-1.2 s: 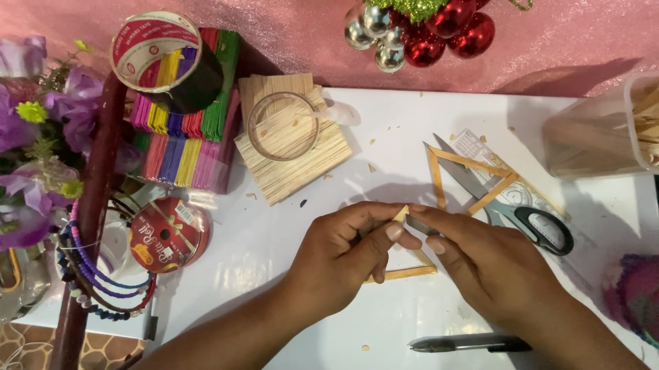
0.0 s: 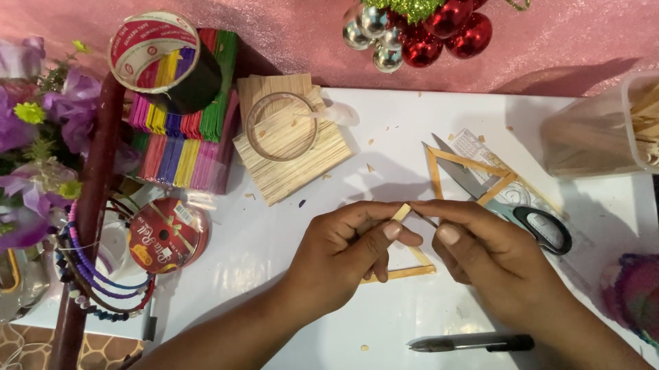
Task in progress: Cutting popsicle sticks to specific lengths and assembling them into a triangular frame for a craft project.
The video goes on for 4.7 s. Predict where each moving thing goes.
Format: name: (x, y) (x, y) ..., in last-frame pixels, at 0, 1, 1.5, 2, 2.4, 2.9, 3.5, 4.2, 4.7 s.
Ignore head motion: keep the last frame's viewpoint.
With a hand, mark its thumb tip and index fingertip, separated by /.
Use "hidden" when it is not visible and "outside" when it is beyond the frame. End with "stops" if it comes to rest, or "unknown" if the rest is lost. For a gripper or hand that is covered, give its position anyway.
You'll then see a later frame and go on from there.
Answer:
short wooden popsicle stick: (397, 217) (398, 219) (398, 219) (399, 221) (398, 222) (402, 248) (352, 229) (337, 200) (368, 258)
yellow utility knife: (430, 223) (426, 226) (434, 224) (468, 277) (470, 279) (468, 285) (464, 292) (483, 203) (472, 231)
left hand: (395, 227)/(410, 213) (396, 228)/(411, 215) (396, 228)/(411, 217) (393, 230)/(411, 216) (393, 229)/(411, 221) (398, 251)/(418, 249) (400, 237)/(403, 237) (364, 205)/(375, 209) (358, 218)/(391, 214)
right hand: (444, 233)/(418, 206) (439, 242)/(418, 209) (445, 231)/(413, 208) (447, 231)/(417, 211) (451, 234)/(419, 213) (466, 227)/(449, 197) (435, 253)/(401, 199) (474, 209)/(475, 185) (387, 282)/(391, 279)

